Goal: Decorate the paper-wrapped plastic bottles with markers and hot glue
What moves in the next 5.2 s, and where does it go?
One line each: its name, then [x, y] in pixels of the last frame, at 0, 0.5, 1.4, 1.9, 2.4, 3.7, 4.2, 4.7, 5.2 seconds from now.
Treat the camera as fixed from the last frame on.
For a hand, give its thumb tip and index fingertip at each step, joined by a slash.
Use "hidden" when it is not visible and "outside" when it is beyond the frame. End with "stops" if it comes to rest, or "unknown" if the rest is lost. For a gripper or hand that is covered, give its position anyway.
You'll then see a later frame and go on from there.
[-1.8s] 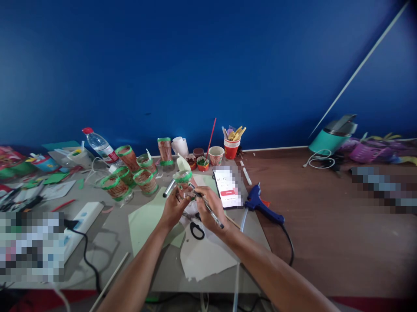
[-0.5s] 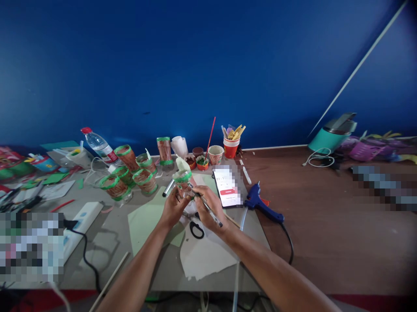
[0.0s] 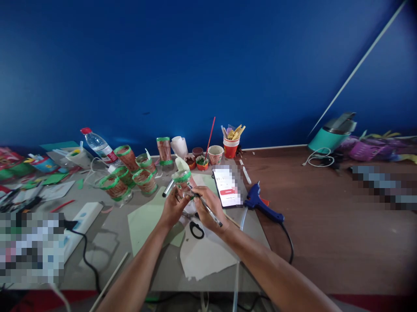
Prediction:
right hand: [196, 199]/[191, 192] [196, 199]/[191, 192] [197, 198]/[192, 192] [197, 198]/[192, 191] [197, 199]/[191, 192] [198, 197]/[195, 187] [198, 196]/[197, 184] [197, 198]/[195, 185] [196, 198]/[194, 186]

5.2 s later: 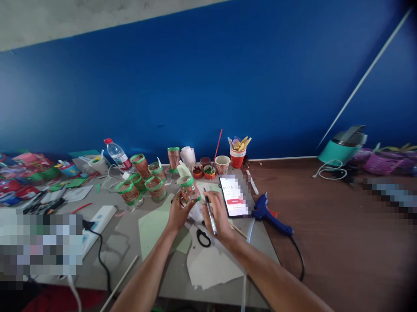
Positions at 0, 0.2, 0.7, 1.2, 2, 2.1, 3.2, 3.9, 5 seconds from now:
brown paper-wrapped bottle with green rim and pale leaf: [188, 189] [187, 188] [187, 189] [186, 189] [185, 188] [183, 189] [187, 188] [173, 170] [173, 173]
left hand: [194, 199]/[189, 192] [193, 198]/[189, 191] [193, 198]/[189, 192] [192, 198]/[185, 188] [190, 198]/[184, 191] [190, 197]/[183, 192] [191, 198]/[183, 191] [180, 176]/[172, 173] unknown

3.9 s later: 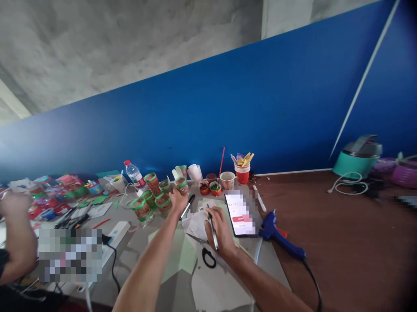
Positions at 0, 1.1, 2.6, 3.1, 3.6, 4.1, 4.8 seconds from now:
slim black pen: [213, 229] [213, 230] [206, 238] [209, 238] [210, 245] [211, 246] [208, 220]
right hand: [208, 221]/[205, 209] [207, 222]/[204, 210] [200, 236]/[192, 224] [201, 234]/[194, 220] [203, 239]/[191, 229] [203, 236]/[193, 226] [213, 229]/[203, 214]

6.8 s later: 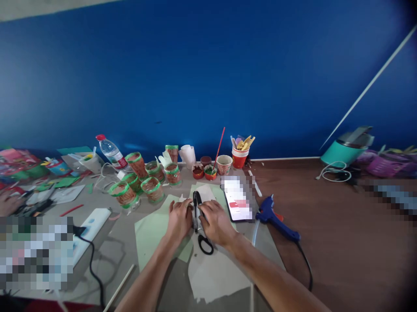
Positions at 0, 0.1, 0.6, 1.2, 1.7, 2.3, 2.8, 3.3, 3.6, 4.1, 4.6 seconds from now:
wooden stick: [242, 234] hidden hidden hidden [218, 233] [220, 224] [240, 223] [304, 241] [309, 236] [290, 234] [272, 233]
blue hot glue gun: [272, 218] [272, 218] [272, 218] [272, 218] [272, 218] [272, 218] [272, 218] [272, 218] [272, 218] [270, 215] [306, 230]
right hand: [202, 216]/[196, 210] [203, 216]/[195, 210] [211, 214]/[206, 210] [214, 209]/[208, 204] [214, 206]/[210, 196] [216, 204]/[211, 192] [238, 198]/[231, 186] [298, 215]/[291, 204] [296, 213]/[288, 204] [280, 226]/[275, 212] [318, 244]/[312, 230]

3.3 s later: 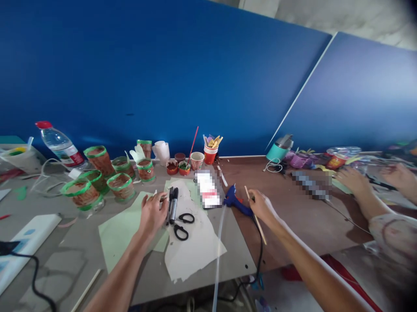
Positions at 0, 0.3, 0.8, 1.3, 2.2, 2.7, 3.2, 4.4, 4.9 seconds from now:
wooden stick: [256, 217] [259, 212] [247, 213] [234, 214] stops
blue hot glue gun: [235, 202] [235, 202] [234, 200] [257, 208] [236, 204] stops
white craft knife: [223, 177] [223, 177] [223, 177] [223, 177] [223, 177] [223, 177] [217, 169] [190, 205] [190, 205]
right hand: [252, 199]/[248, 192] [251, 198]/[246, 191] [241, 208]/[237, 198] [264, 218]/[261, 208] [244, 212]/[240, 203] [233, 187]/[231, 181] [218, 173]/[220, 169] [196, 193]/[191, 191] [204, 191]/[200, 184]

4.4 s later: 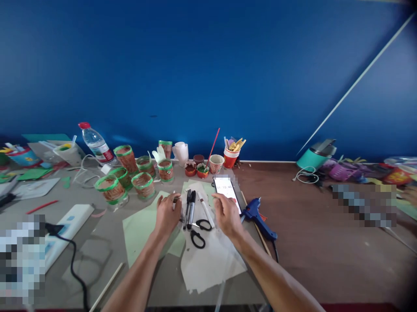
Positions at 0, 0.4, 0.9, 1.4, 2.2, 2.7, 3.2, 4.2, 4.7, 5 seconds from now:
light green paper sheet: [142, 228] [142, 228] [142, 228] [142, 228] [142, 228] [142, 228] [142, 228] [162, 219] [161, 214] [160, 221]
left hand: [179, 199]/[181, 195] [177, 199]/[182, 197] [173, 196]/[178, 194] [165, 195]/[156, 185] unknown
right hand: [216, 199]/[210, 196] [225, 198]/[221, 190] [225, 200]/[222, 190] [223, 202]/[219, 193] [223, 204]/[220, 194] [222, 205]/[220, 195] [219, 205]/[217, 196] [219, 203]/[215, 195] stops

